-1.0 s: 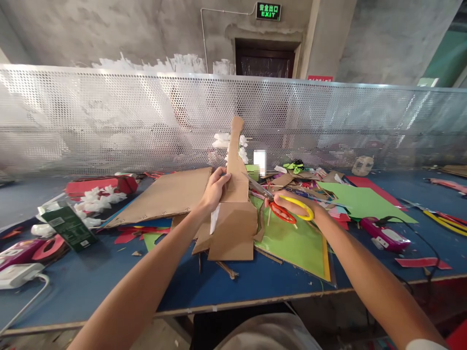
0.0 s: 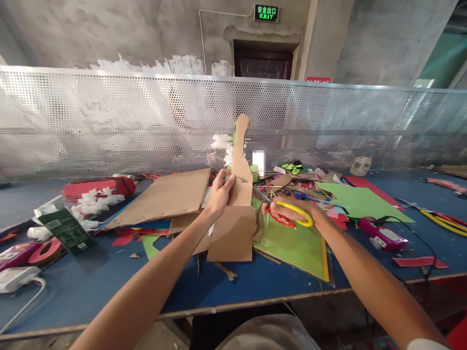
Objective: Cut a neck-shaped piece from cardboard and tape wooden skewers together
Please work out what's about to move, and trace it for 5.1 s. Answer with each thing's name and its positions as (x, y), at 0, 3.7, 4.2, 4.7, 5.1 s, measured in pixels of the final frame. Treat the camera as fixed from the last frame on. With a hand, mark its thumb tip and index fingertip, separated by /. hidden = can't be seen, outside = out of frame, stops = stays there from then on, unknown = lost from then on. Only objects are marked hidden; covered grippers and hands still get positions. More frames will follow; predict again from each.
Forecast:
neck-shaped cardboard piece: (240, 163) (230, 164) (233, 170) (227, 169) (229, 170)
left hand: (236, 175)/(233, 178) (240, 178)/(232, 179) stops
right hand: (264, 214)/(274, 220) (269, 203)/(275, 216) (270, 209)/(275, 218) unknown

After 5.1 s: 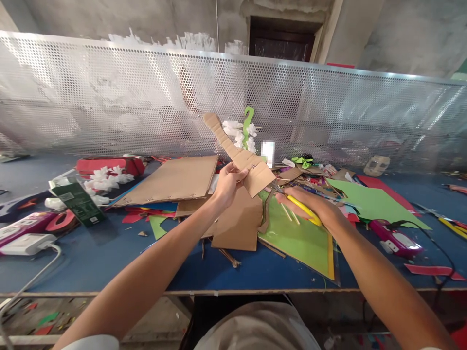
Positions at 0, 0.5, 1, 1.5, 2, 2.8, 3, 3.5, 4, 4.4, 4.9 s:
neck-shaped cardboard piece: (239, 157) (227, 152) (230, 151) (226, 152) (226, 150) (228, 150) (228, 150) (231, 152) (223, 150) stops
scissors with yellow and orange handles: (288, 198) (279, 203) (279, 204) (273, 204) (272, 203) (272, 200) stops
left hand: (250, 171)/(240, 172) (240, 161)/(237, 174) (241, 160)/(238, 173) (237, 160)/(234, 176) (239, 161)/(240, 170) (240, 162)/(244, 166) (240, 161)/(243, 165) (242, 161)/(246, 165) (235, 158)/(238, 167) (233, 157)/(235, 163) (231, 153)/(233, 160)
right hand: (271, 196)/(289, 205) (260, 199)/(278, 211) (262, 200)/(271, 216) (258, 198)/(271, 211) (257, 198)/(272, 211) (257, 193)/(264, 207) (258, 194)/(264, 207) (257, 201)/(272, 210) (257, 200)/(273, 210) (257, 199)/(267, 210) (259, 200)/(264, 206)

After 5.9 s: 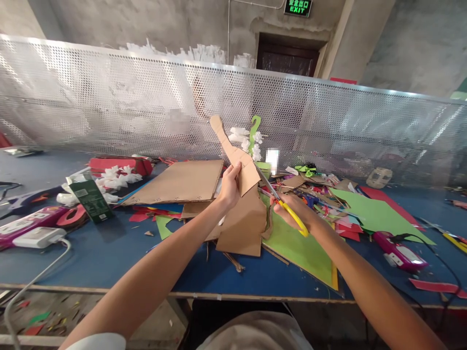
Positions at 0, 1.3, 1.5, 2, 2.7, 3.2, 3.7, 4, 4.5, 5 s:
left hand: (242, 161)/(244, 166) (241, 161)/(242, 166) (241, 162)/(242, 165) (244, 164)/(246, 170) (250, 165)/(255, 174) (252, 166)/(253, 173) (251, 167)/(254, 171) (251, 166)/(253, 172) (245, 164)/(248, 170) (250, 167)/(252, 173)
right hand: (270, 205)/(274, 209) (272, 201)/(276, 206) (269, 201)/(277, 204) (268, 204)/(274, 209) (268, 203)/(279, 218) (266, 200)/(273, 215) (266, 202)/(279, 216) (265, 203)/(279, 216) (265, 202)/(272, 215) (265, 200)/(272, 215)

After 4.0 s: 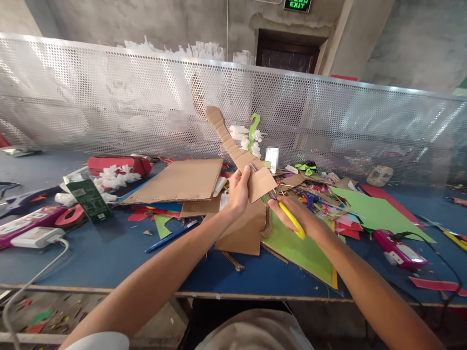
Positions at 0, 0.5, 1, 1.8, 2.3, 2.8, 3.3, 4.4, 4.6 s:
neck-shaped cardboard piece: (240, 157) (234, 153) (238, 154) (239, 156) (240, 159) (228, 153) (240, 160) (247, 165) (247, 165)
left hand: (250, 165)/(252, 171) (244, 162)/(247, 168) (249, 165)/(251, 171) (250, 167)/(253, 174) (249, 168)/(252, 174) (236, 160)/(235, 157) (248, 163)/(244, 164) (257, 170)/(255, 167) (257, 171)/(254, 167)
right hand: (265, 201)/(279, 214) (265, 201)/(272, 214) (265, 199)/(271, 213) (265, 198)/(269, 214) (264, 198)/(271, 216) (271, 199)/(277, 211) (272, 199)/(272, 206) (271, 206)/(269, 210) (269, 208)/(271, 212)

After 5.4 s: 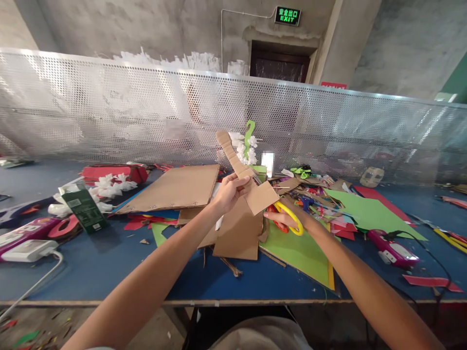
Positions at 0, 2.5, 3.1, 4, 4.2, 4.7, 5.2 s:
left hand: (252, 178)/(250, 174) (247, 179)/(245, 179) stops

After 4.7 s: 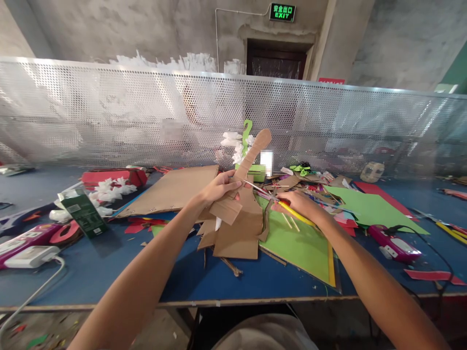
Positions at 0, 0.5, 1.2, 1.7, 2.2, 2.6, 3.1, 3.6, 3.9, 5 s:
neck-shaped cardboard piece: (242, 171) (242, 171) (242, 166) (258, 176) (277, 180) (279, 184) (280, 181) (289, 179) (289, 179) (269, 182)
scissors with yellow and orange handles: (279, 202) (278, 205) (278, 211) (282, 220) stops
left hand: (244, 183)/(244, 179) (242, 183)/(243, 178) (244, 176)/(241, 177) (259, 187)/(253, 188) (266, 208)/(264, 195) (267, 210)/(265, 203) (267, 207)/(261, 202) (264, 202)/(261, 193) (263, 202)/(260, 194) (243, 189)/(245, 184)
right hand: (270, 208)/(280, 209) (267, 207)/(282, 213) (276, 211)/(282, 211) (269, 198)/(268, 199) (275, 185)/(279, 187) (273, 183)/(275, 191) (267, 194)/(271, 189) (273, 187)/(278, 184) (273, 187)/(278, 185) (295, 172)/(298, 175)

